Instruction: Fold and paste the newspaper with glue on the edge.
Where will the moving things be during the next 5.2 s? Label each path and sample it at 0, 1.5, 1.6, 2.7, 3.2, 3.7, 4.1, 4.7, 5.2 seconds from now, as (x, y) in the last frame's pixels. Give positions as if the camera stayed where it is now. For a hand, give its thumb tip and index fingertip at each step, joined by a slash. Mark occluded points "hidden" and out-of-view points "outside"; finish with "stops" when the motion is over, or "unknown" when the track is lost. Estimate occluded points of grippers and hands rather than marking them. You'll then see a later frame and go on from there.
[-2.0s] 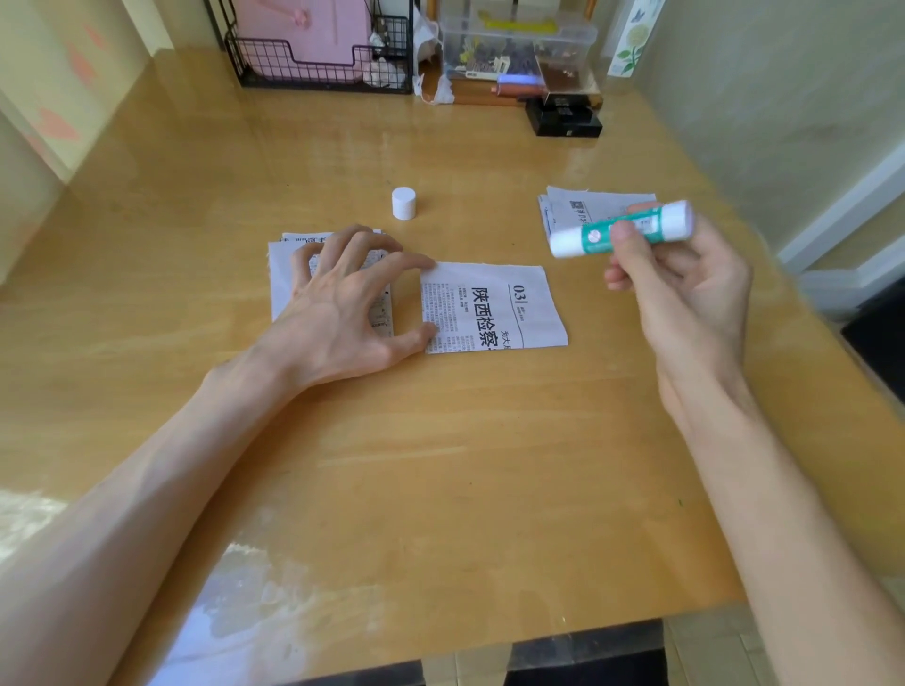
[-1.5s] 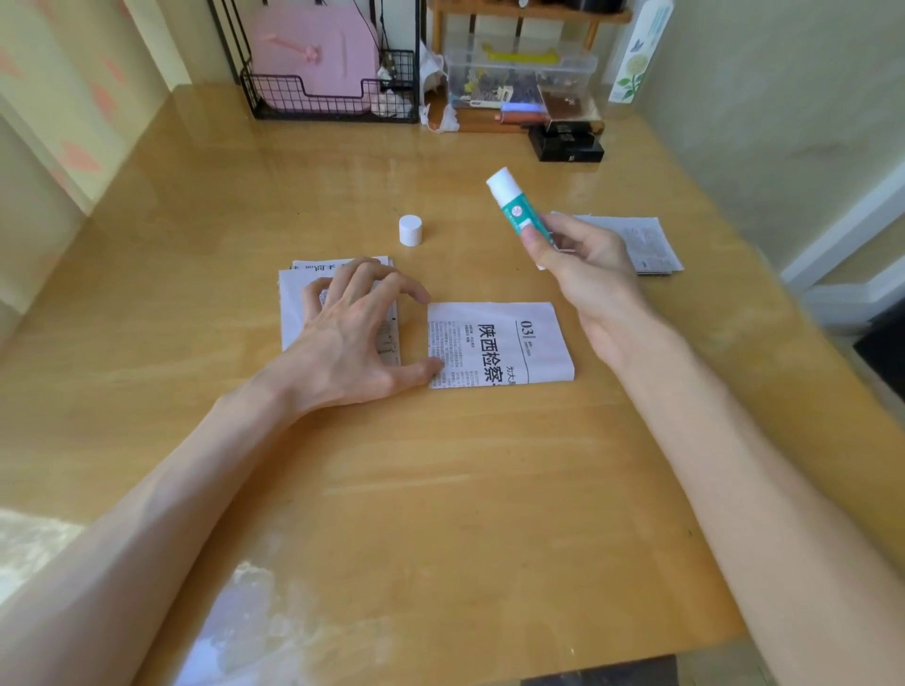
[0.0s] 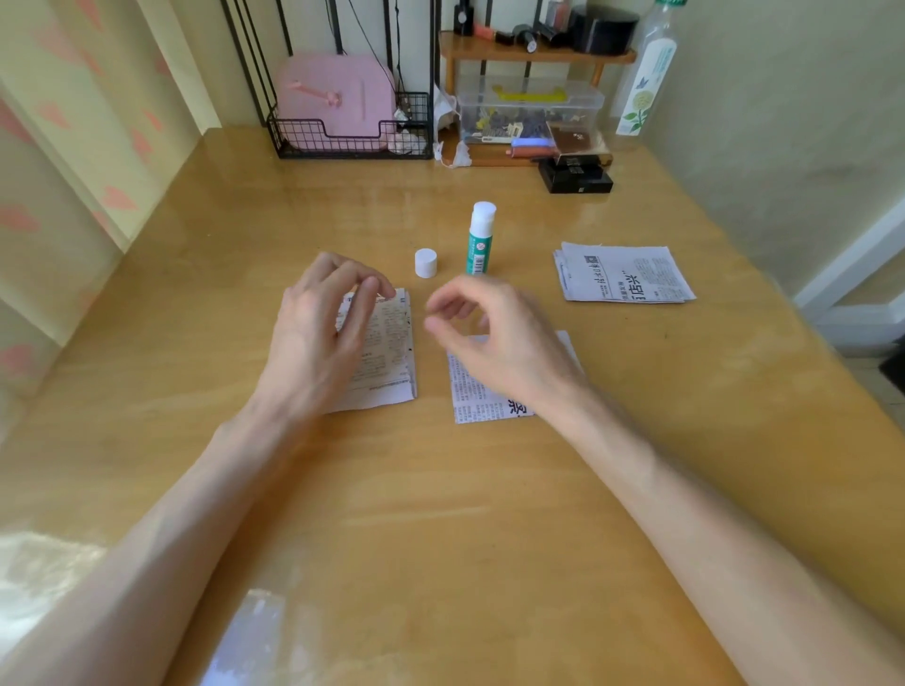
newspaper piece with small print and blank margin: (363, 351) (485, 272) (495, 284) (525, 364) stops
left hand: (369, 280)/(387, 295) (407, 299)/(401, 292) (422, 313)/(415, 292) (407, 326)/(426, 307) (452, 368)/(457, 334) (470, 389)/(469, 350) (477, 402)/(470, 358) (479, 409)/(472, 361) (479, 410)/(471, 364)
right hand: (434, 323)/(434, 314) (550, 281)/(546, 286) (559, 282)/(552, 286) (567, 335)/(575, 333) (567, 339)/(570, 339) (568, 339)/(569, 343) (565, 340)/(571, 344) (562, 337)/(568, 345) (559, 348)/(571, 344)

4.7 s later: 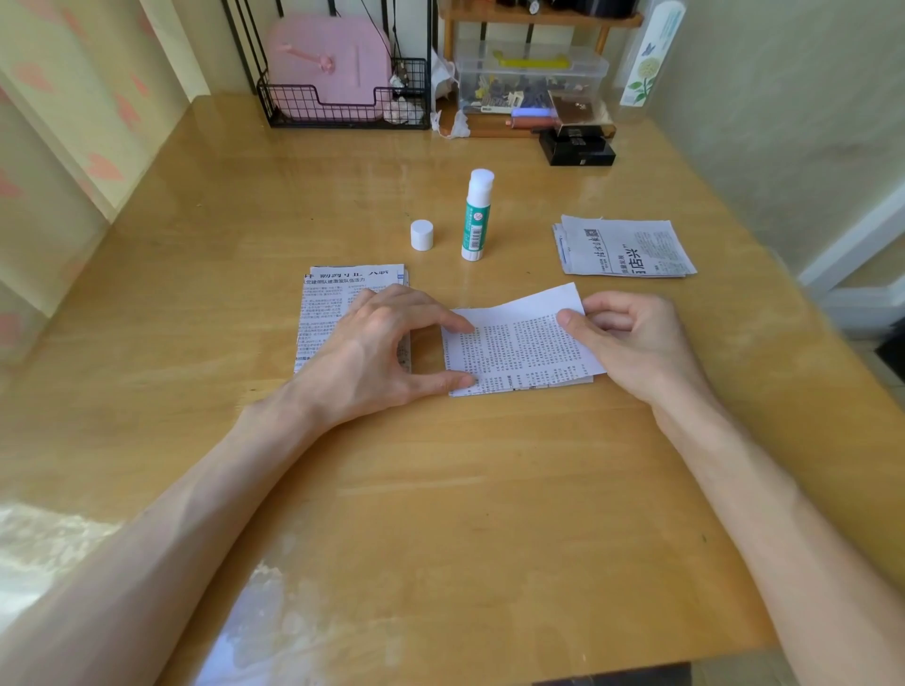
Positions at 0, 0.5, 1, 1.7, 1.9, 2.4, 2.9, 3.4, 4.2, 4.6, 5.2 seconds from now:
left hand: (474, 380)/(468, 333) (475, 381)/(467, 336) (473, 382)/(468, 350) (473, 387)/(441, 339) (472, 389)/(434, 335) (473, 390)/(438, 337) (473, 388)/(439, 336) (472, 388)/(442, 325) stops
right hand: (560, 310)/(566, 318) (557, 321)/(569, 317) (541, 335)/(563, 294) (484, 342)/(467, 309) (476, 332)/(461, 301) (544, 329)/(554, 306) (528, 332)/(541, 306) (501, 342)/(497, 310) (508, 346)/(511, 314) (486, 351)/(474, 316) (531, 323)/(570, 328)

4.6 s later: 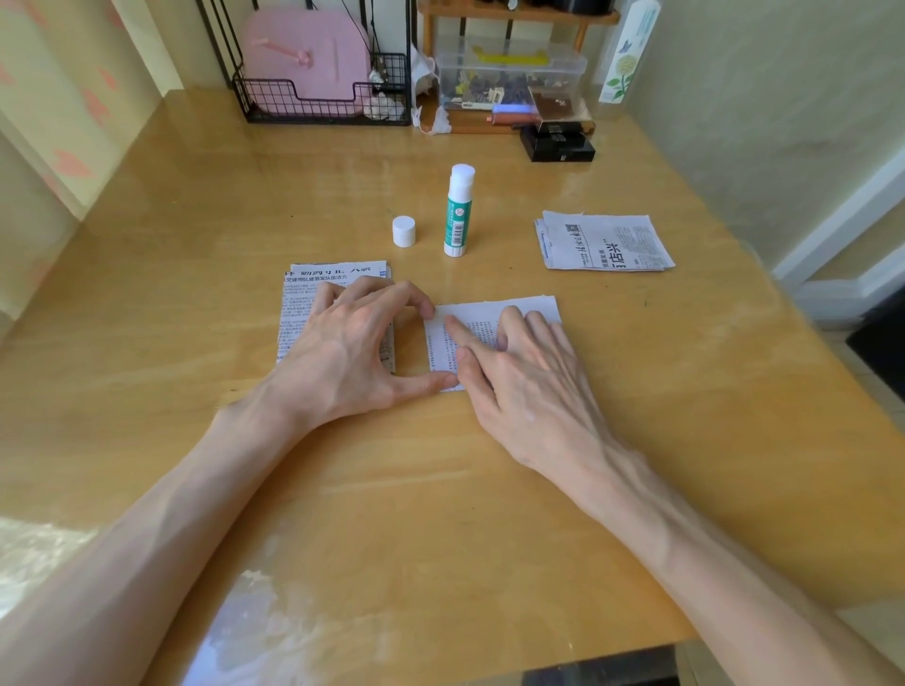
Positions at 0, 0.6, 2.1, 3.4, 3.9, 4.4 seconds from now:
right hand: (469, 346)/(457, 311) (514, 318)/(552, 322) (454, 320)/(499, 244) (523, 317)/(559, 253) (435, 343)/(508, 247) (555, 321)/(608, 259)

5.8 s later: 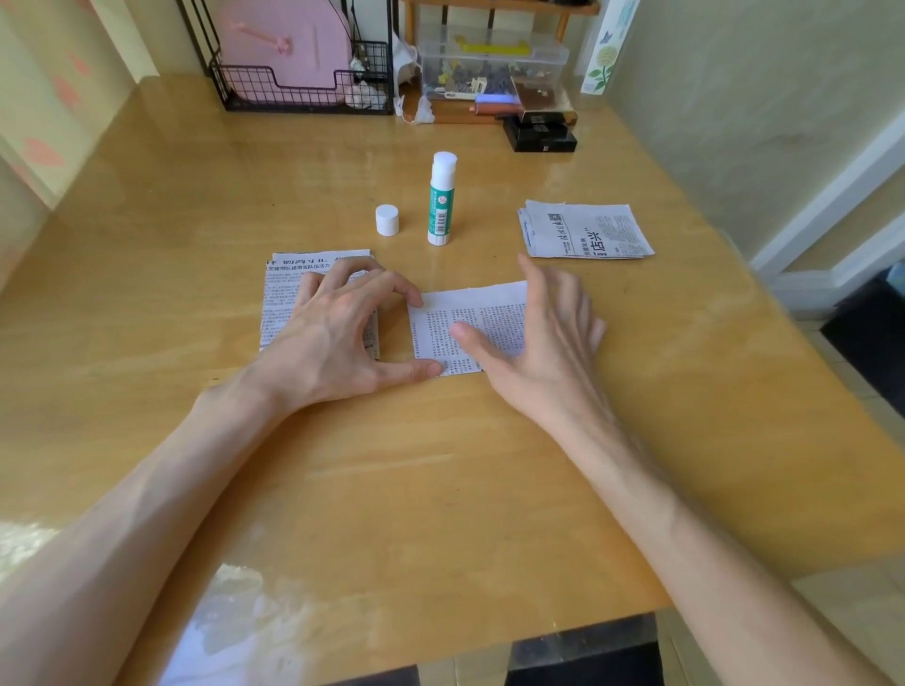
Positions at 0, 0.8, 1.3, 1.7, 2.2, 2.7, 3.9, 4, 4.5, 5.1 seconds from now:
newspaper piece with small print and blank margin: (482, 327) (482, 327) (482, 327) (482, 327) (485, 329) (470, 306) (437, 321) (433, 323) (426, 333) (429, 320)
left hand: (441, 371)/(416, 307) (432, 345)/(417, 308) (436, 359)/(419, 307) (436, 359)/(419, 309) (435, 358)/(418, 305) (421, 291)/(409, 264) (407, 277)/(405, 290) (410, 284)/(403, 297) (415, 287)/(416, 290) (392, 271)/(387, 287)
right hand: (457, 322)/(525, 254) (524, 321)/(599, 252) (492, 353)/(564, 271) (575, 344)/(584, 274) (494, 306)/(512, 285) (515, 267)/(523, 258) (448, 284)/(461, 296) (443, 283)/(452, 294) (436, 289)/(438, 289) (462, 269)/(470, 270)

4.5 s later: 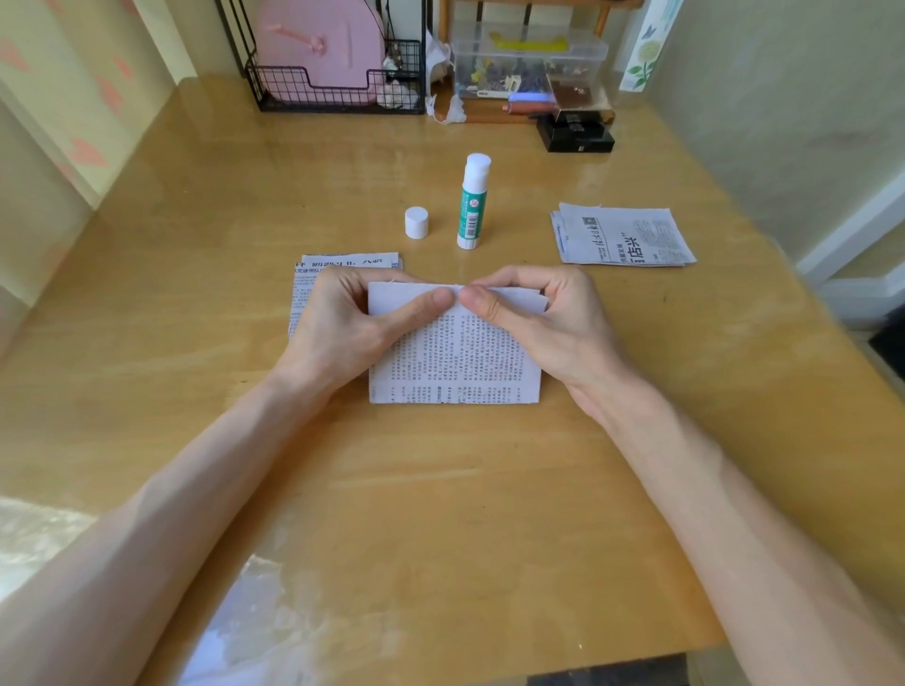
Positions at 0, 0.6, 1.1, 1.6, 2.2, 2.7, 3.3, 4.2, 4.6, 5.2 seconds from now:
newspaper piece with small print and blank margin: (455, 344) (458, 330) (453, 323) (455, 307) (459, 311) (465, 298) (473, 288) (460, 263) (459, 254) (454, 275)
left hand: (445, 294)/(446, 297) (421, 277)/(416, 293) (416, 273)/(412, 292) (424, 281)/(422, 277) (442, 302)/(439, 303) (450, 293)/(435, 320) (437, 293)/(442, 293) (414, 276)/(415, 280) (427, 279)/(431, 289) (447, 301)/(443, 306)
right hand: (466, 297)/(468, 297) (494, 277)/(502, 278) (506, 276)/(513, 282) (487, 303)/(485, 285) (468, 306)/(470, 292) (476, 293)/(479, 274) (483, 303)/(483, 280) (511, 268)/(508, 268) (489, 289)/(494, 279) (464, 295)/(465, 296)

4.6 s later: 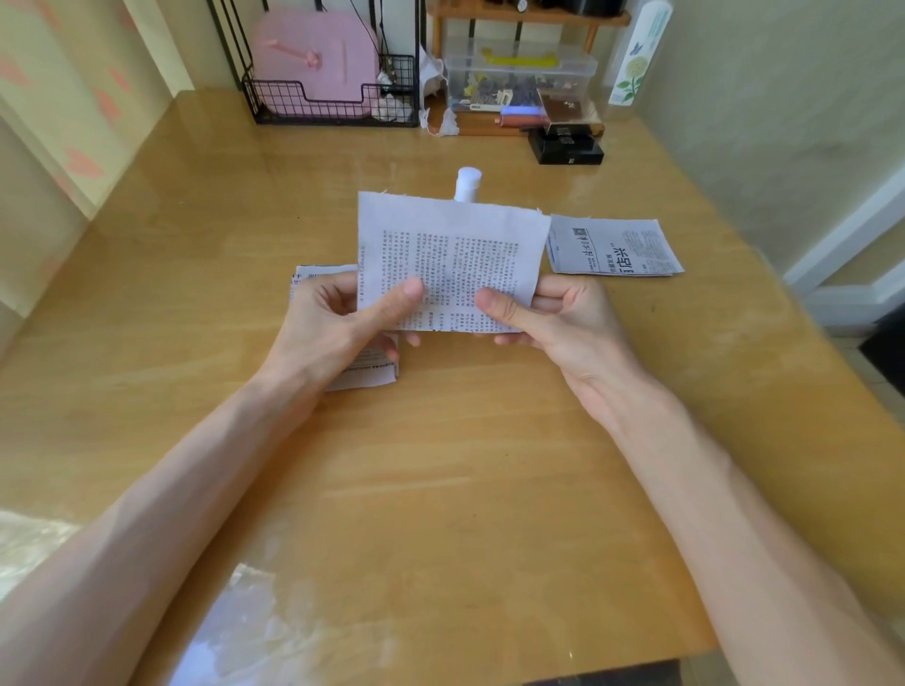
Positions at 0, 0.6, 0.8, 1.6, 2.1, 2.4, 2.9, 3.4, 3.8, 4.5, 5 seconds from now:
newspaper piece with small print and blank margin: (450, 266) (445, 286) (447, 286) (451, 263) (446, 266) (440, 261) (427, 252) (430, 256) (486, 248) (642, 214) (620, 240)
left hand: (418, 291)/(422, 299) (438, 312)/(435, 316) (429, 302)/(430, 301) (433, 314)/(427, 318) (436, 320)/(432, 319) (430, 314)/(425, 320) (422, 304)/(417, 308) (422, 308)/(415, 314) (435, 288)/(437, 283) (540, 291)/(538, 270) (522, 287)/(522, 267)
right hand: (480, 299)/(485, 289) (455, 305)/(456, 307) (458, 307)/(460, 304) (467, 313)/(470, 312) (462, 320)/(465, 314) (470, 317)/(470, 310) (485, 305)/(481, 297) (498, 281)/(497, 276) (551, 260)/(546, 255) (689, 226)/(689, 222) (667, 233)/(683, 228)

